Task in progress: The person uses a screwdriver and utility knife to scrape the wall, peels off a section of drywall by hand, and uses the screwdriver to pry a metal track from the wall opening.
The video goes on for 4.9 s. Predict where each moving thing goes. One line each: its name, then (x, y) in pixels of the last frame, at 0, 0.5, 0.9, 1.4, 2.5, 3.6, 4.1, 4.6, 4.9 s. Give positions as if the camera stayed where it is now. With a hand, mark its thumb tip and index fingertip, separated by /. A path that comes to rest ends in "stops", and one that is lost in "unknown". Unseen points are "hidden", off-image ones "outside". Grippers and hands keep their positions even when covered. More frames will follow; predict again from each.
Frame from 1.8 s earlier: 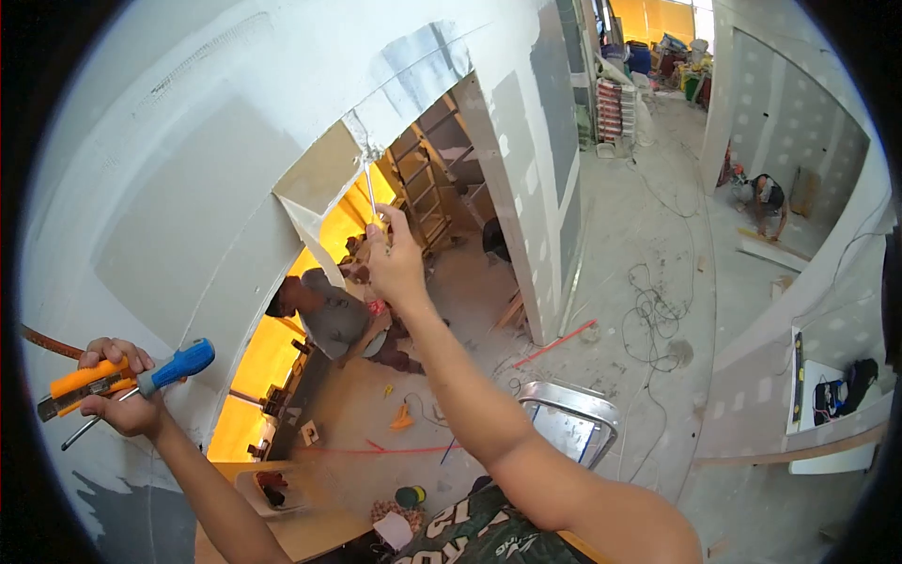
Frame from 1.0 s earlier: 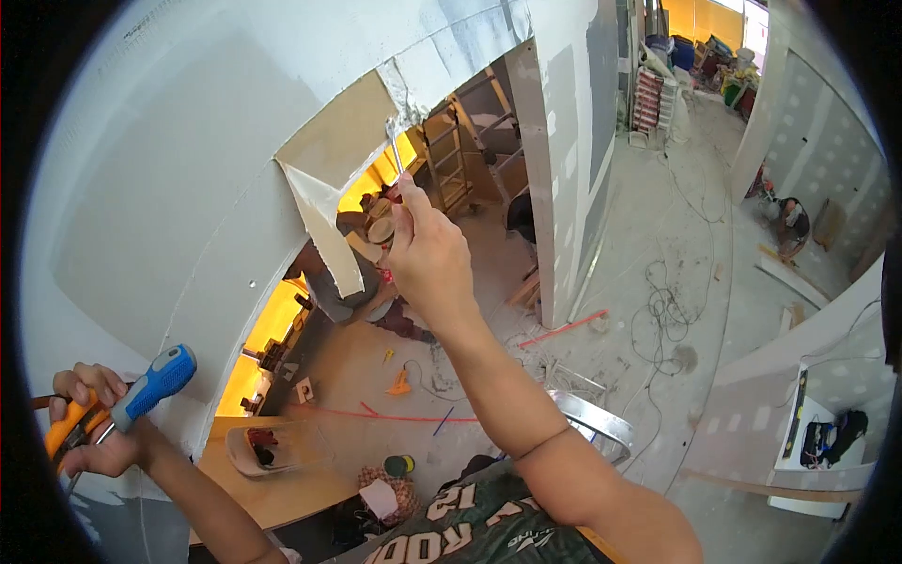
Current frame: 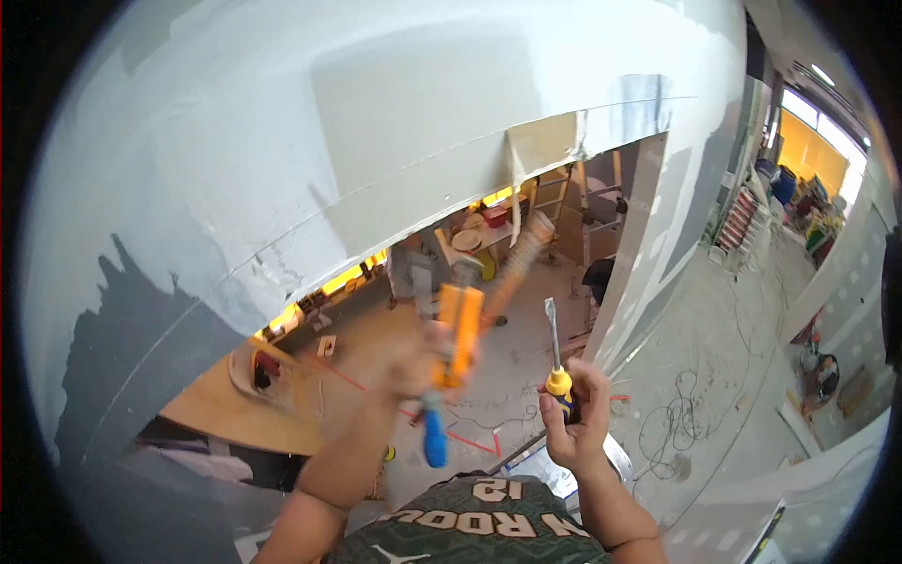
yellow and navy flathead screwdriver: (560, 381) (521, 397) (502, 415) (490, 369) (416, 465) (415, 451) (530, 338) (577, 257) (596, 251)
blue-handled screwdriver: (433, 430) (501, 443) (495, 435) (502, 405) (601, 237) (624, 220) (641, 199) (649, 195) (636, 224)
orange utility knife: (455, 330) (501, 390) (479, 385) (470, 347) (424, 436) (425, 429) (546, 289) (559, 215) (573, 208)
worn orange hacksaw blade: (516, 268) (522, 369) (487, 368) (447, 324) (444, 431) hidden (562, 276) (566, 199) (570, 190)
left hand: (433, 316)/(471, 341) (506, 376)/(522, 397) (492, 393)/(497, 395) (470, 356)/(480, 349) (430, 443)/(436, 429) (429, 433)/(435, 434) (551, 293)/(564, 298) (580, 205)/(580, 211) (591, 194)/(592, 201)
right hand: (548, 391)/(568, 359) (524, 409)/(534, 391) (496, 431)/(513, 403) (507, 419)/(538, 368) (602, 249)/(609, 241) (633, 224)/(632, 222) (645, 202)/(651, 190) (692, 188)/(677, 228) (669, 233)/(655, 257)

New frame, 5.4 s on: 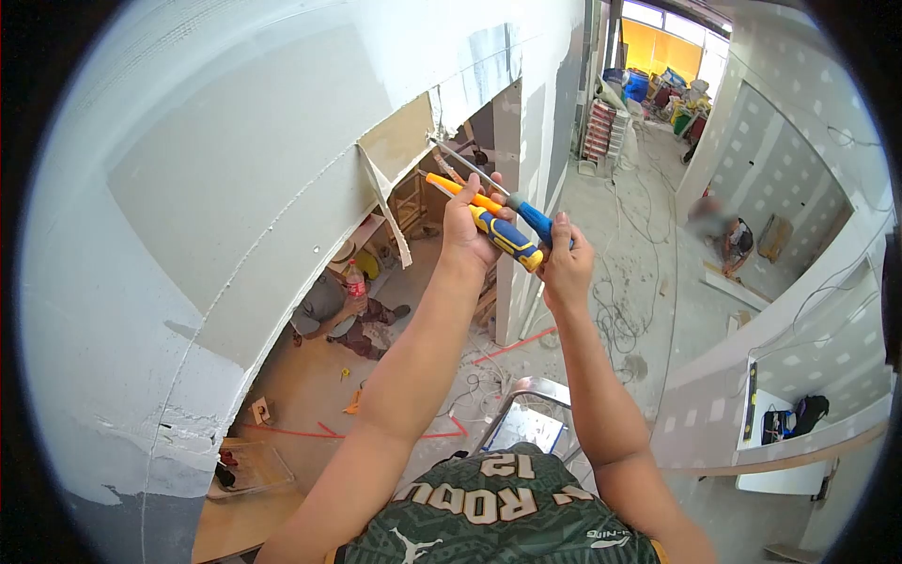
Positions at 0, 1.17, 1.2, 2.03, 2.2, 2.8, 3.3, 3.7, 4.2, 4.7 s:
yellow and navy flathead screwdriver: (505, 235) (499, 229) (499, 229) (509, 199) (511, 189) (505, 183) (500, 179) (490, 177) stops
blue-handled screwdriver: (521, 207) (517, 197) (518, 197) (539, 169) (540, 175) (540, 171) (543, 167) (545, 163) (543, 175) (546, 172)
orange utility knife: (459, 192) (449, 186) (450, 185) (452, 172) (452, 173) (437, 170) (437, 166) (438, 163) (454, 160) (453, 158)
left hand: (475, 170)/(482, 183) (470, 158)/(487, 163) (469, 158)/(485, 163) (475, 140)/(490, 146) (479, 141)/(491, 145) (470, 136)/(474, 141) (463, 132)/(462, 137) (451, 135)/(452, 140) stops
right hand: (563, 212)/(545, 233) (547, 198)/(554, 220) (547, 198)/(554, 219) (572, 176)/(568, 176) (574, 172)/(563, 174) (579, 163)/(575, 164) (577, 165)/(576, 161) (579, 174)/(585, 165) (599, 161)/(581, 201) (571, 189)/(582, 157)

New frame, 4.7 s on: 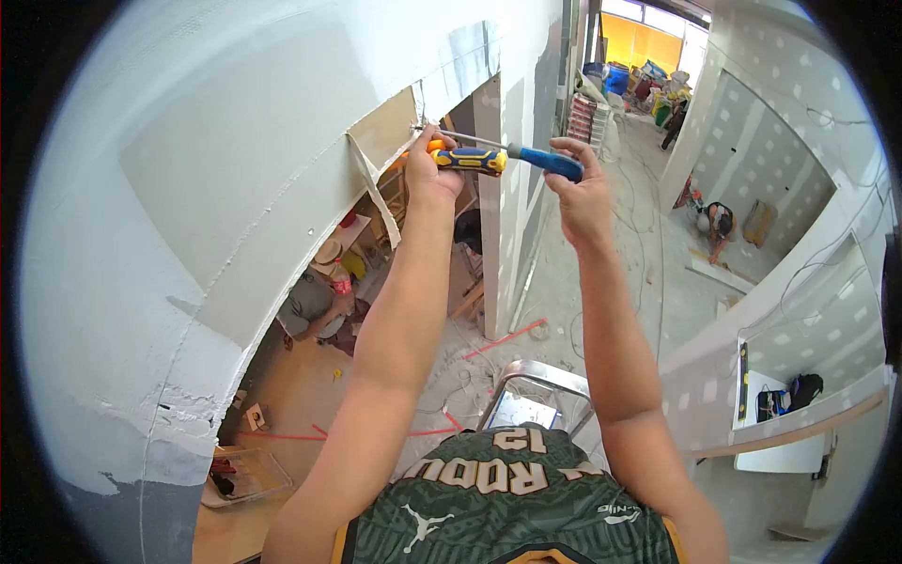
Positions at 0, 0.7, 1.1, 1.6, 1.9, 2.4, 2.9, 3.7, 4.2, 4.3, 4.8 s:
yellow and navy flathead screwdriver: (468, 161) (471, 153) (468, 154) (465, 153) (462, 154) (455, 151) (453, 154) (451, 163) (441, 159) (440, 161) (445, 170)
blue-handled screwdriver: (523, 154) (527, 144) (527, 136) (524, 158) (527, 144) (527, 148) (530, 160) (521, 167) (525, 183) (528, 184) (537, 175)
orange utility knife: (435, 147) (437, 142) (434, 142) (429, 142) (424, 145) (422, 144) (420, 144) (420, 146) (414, 146) (407, 145) (414, 152)
left hand: (429, 121)/(429, 127) (429, 119)/(431, 120) (424, 119)/(426, 122) (414, 119)/(416, 126) (413, 120)/(415, 129) (417, 120)/(416, 130) (412, 116)/(415, 132) (418, 122)/(421, 126) (419, 123)/(417, 127) (404, 122)/(404, 124) (413, 122)/(417, 125)
right hand: (547, 168)/(556, 138) (551, 141)/(564, 118) (560, 128)/(560, 128) (558, 142)/(554, 153) (550, 146)/(558, 124) (560, 138)/(561, 144) (558, 148)/(554, 164) (545, 166)/(549, 170) (550, 200)/(542, 185) (548, 203)/(541, 189) (559, 184)/(561, 180)

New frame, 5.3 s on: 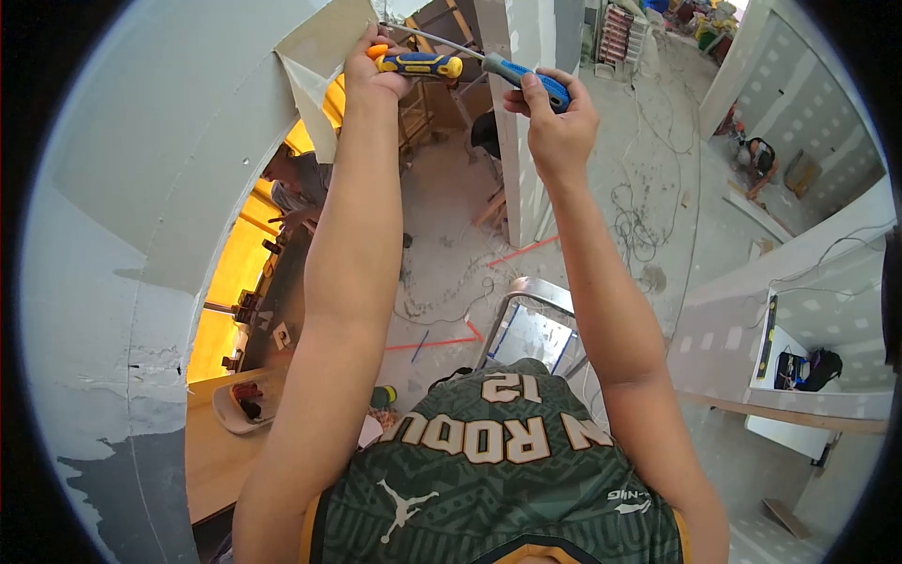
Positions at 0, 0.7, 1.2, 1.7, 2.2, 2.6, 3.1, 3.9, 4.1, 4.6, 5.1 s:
yellow and navy flathead screwdriver: (417, 65) (411, 64) (414, 60) (413, 54) (422, 64) (426, 58) (423, 60) (471, 64) (495, 139) (424, 355) (435, 329)
blue-handled screwdriver: (502, 66) (499, 35) (495, 31) (481, 40) (481, 65) (487, 26) (491, 29) (563, 63) (603, 196) (668, 356) (576, 274)
orange utility knife: (376, 51) (378, 50) (380, 47) (378, 45) (383, 50) (383, 48) (379, 50) (401, 54) (413, 106) (423, 297) (437, 262)
worn orange hacksaw blade: hidden hidden hidden hidden hidden hidden hidden hidden (401, 85) (436, 269) (456, 222)
left hand: (374, 19)/(380, 26) (370, 23)/(377, 27) (371, 19)/(375, 27) (371, 25)/(375, 22) (373, 19)/(380, 20) (371, 17)/(377, 22) (367, 16)/(373, 22) (416, 10)/(423, 10) (461, 71)/(454, 73) (444, 311)/(443, 313) (467, 288)/(458, 283)
right hand: (530, 73)/(536, 70) (543, 12)/(545, 52) (544, 14)/(552, 34) (534, 53)/(528, 38) (508, 52)/(522, 65) (507, 32)/(526, 10) (523, 42)/(526, 19) (584, 81)/(596, 59) (615, 218)/(623, 202) (669, 363)/(666, 367) (571, 281)/(572, 268)

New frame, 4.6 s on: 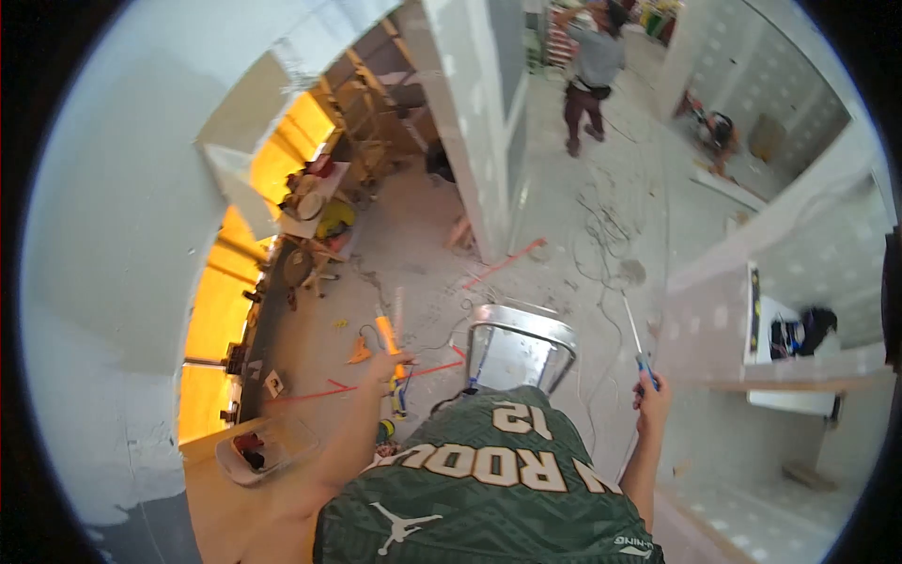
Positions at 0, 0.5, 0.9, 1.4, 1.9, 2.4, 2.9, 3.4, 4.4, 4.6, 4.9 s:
yellow and navy flathead screwdriver: (399, 395) (397, 374) (344, 449) (343, 459) (352, 426) (362, 392) (338, 312) (241, 320) (163, 358) (164, 359) (171, 359)
blue-handled screwdriver: (643, 361) (525, 302) (349, 394) (331, 437) (344, 407) (331, 401) (319, 424) (323, 417) (350, 412) stops
orange utility knife: (389, 340) (389, 310) (300, 374) (285, 409) (294, 390) (292, 395) (287, 425) (286, 425) (315, 400) (320, 400) (323, 398)
worn orange hacksaw blade: (397, 310) (400, 269) (294, 331) (268, 373) (286, 371) (271, 379) (281, 393) (291, 406) (297, 387) (303, 389) (312, 388)
left hand: (411, 350)/(411, 352) (421, 331)/(413, 328) (330, 405)/(334, 370) (313, 414)/(313, 414) (311, 381)/(313, 376) (296, 387)/(295, 369) (291, 420)/(287, 408) (295, 406)/(285, 400) (327, 391)/(322, 377) (333, 392)/(327, 380) (335, 387)/(330, 379)
right hand: (644, 368)/(643, 371) (520, 311)/(521, 296) (369, 399)/(358, 379) (346, 435)/(338, 426) (332, 404)/(328, 383) (363, 399)/(361, 383) (365, 344)/(352, 316) (277, 343)/(239, 302) (202, 372)/(159, 364) (206, 373)/(161, 369) (209, 379)/(170, 368)

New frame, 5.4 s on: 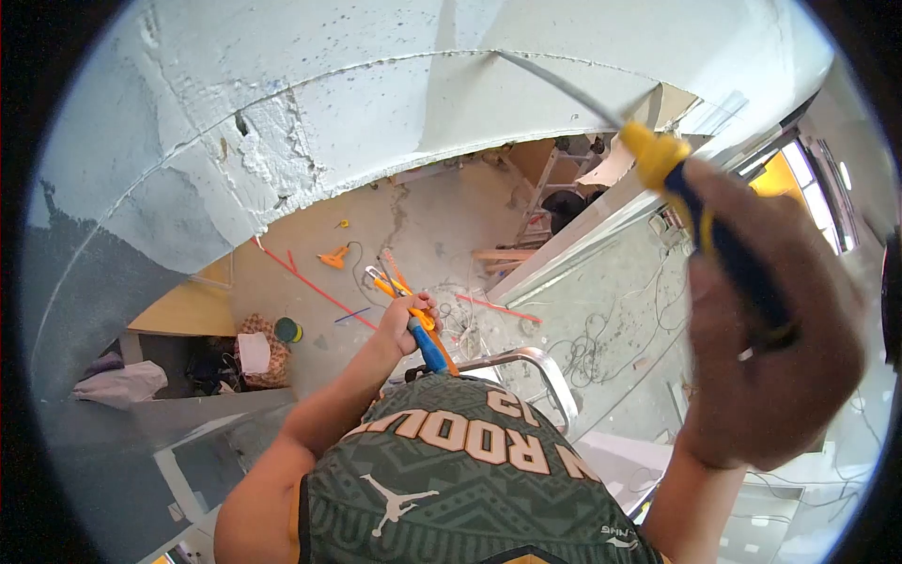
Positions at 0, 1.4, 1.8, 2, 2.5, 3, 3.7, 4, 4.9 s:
yellow and navy flathead screwdriver: (657, 158) outside (690, 7) (559, 48) (144, 173) (109, 211) hidden hidden (174, 196)
blue-handled screwdriver: (420, 336) (385, 366) (378, 369) (383, 365) (374, 372) (357, 385) (358, 384) (357, 389) (375, 375)
orange utility knife: (396, 292) (358, 342) (341, 347) (351, 344) (344, 353) (319, 370) (321, 367) (319, 374) (343, 353)
worn orange hacksaw blade: (395, 271) (351, 324) (329, 332) (337, 325) (321, 341) (306, 357) (309, 353) (308, 363) (326, 338)
left hand: (425, 301)/(425, 294) (375, 324)/(379, 331) (361, 330)/(366, 334) (371, 326)/(374, 333) (357, 337)/(361, 340) (337, 351)/(343, 357) (340, 349)/(343, 353) (336, 355)/(339, 358) (359, 337)/(363, 345)

